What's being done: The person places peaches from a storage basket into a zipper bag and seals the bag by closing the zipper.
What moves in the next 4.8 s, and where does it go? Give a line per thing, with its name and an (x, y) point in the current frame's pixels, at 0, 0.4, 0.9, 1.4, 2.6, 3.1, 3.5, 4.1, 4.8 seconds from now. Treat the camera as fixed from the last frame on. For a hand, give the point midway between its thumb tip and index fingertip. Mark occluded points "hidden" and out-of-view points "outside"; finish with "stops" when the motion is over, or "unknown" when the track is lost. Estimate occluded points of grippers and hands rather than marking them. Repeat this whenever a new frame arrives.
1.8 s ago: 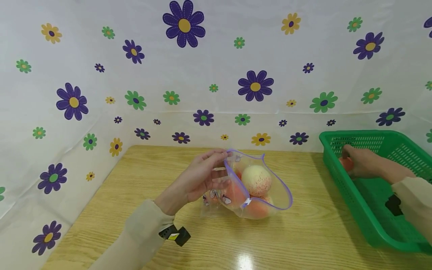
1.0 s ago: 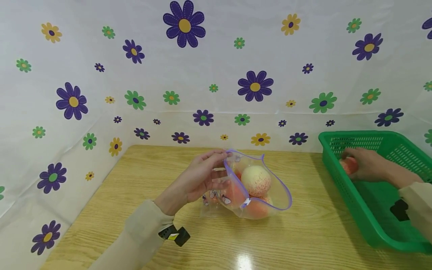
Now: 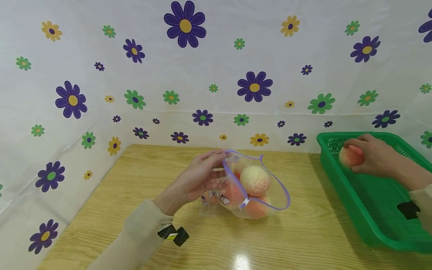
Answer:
clear zipper bag with purple seal: (245, 187) (245, 187) (246, 186) (242, 180) (242, 175) (244, 174) (247, 176) (252, 177) (245, 175)
red and yellow peach: (352, 157) (343, 151) (311, 152) (272, 158) (238, 154) (238, 169) (241, 187) (248, 189) (241, 180)
left hand: (221, 153) (221, 153) (223, 150) (230, 135) (219, 136) (213, 134) (223, 158) (225, 198) (186, 143)
right hand: (333, 157) (325, 153) (293, 158) (263, 165) (255, 149) (263, 143) (265, 142) (271, 142) (287, 136)

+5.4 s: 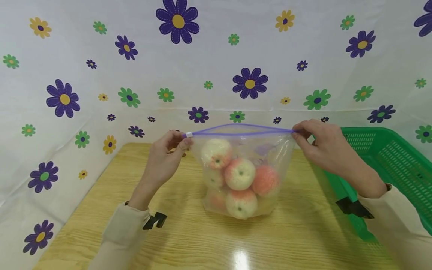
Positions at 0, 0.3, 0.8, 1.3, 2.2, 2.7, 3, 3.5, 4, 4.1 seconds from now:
right hand: (281, 135) (278, 134) (224, 141) (203, 132) (201, 140) (200, 139) (195, 138) (198, 139) (201, 140) (202, 140)

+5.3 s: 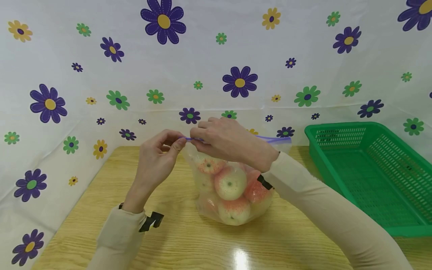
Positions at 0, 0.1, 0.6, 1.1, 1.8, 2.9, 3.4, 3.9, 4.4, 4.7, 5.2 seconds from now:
left hand: (180, 140) (180, 140) (179, 140) (182, 144) (179, 145) (174, 144) (171, 145) stops
right hand: (192, 143) (193, 143) (198, 142) (199, 143) (201, 144) (205, 145) (212, 145) (217, 145) (218, 147) (220, 147) (225, 147)

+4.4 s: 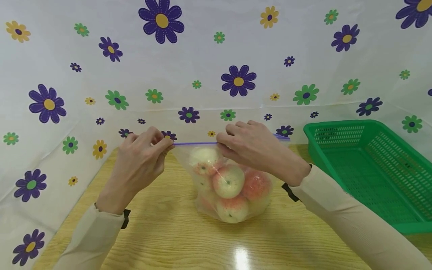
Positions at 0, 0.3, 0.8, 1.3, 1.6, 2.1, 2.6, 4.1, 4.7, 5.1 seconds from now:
right hand: (217, 146) (218, 146) (224, 146) (227, 146) (229, 146) (232, 146) (232, 146) (238, 147) (241, 147) (242, 147)

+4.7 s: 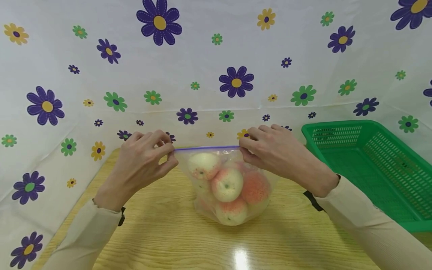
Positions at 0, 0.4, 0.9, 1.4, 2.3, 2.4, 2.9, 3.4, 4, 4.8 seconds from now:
clear zipper bag with purple seal: (230, 184) (230, 185) (230, 185) (230, 184) (230, 185) (230, 186) (231, 188) (233, 195) (237, 192) (238, 190)
red and yellow peach: (227, 184) (227, 185) (227, 185) (227, 185) (227, 185) (227, 186) (227, 190) (229, 202) (238, 201) (236, 197)
left hand: (165, 152) (165, 152) (166, 153) (164, 153) (165, 153) (165, 153) (163, 159) (170, 175) (185, 183) (176, 170)
right hand: (239, 147) (240, 148) (241, 148) (243, 149) (246, 150) (247, 151) (248, 156) (250, 171) (246, 166) (259, 163)

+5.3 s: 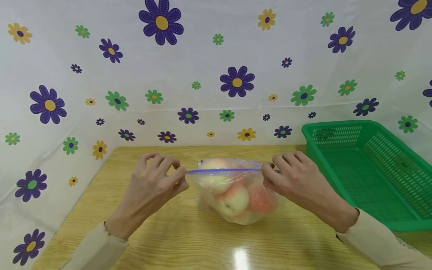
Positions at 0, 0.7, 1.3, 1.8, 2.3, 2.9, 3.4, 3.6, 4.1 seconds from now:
right hand: (261, 168) (265, 168) (268, 168) (272, 169) (274, 169) (276, 169) (279, 169) (280, 170) (284, 170)

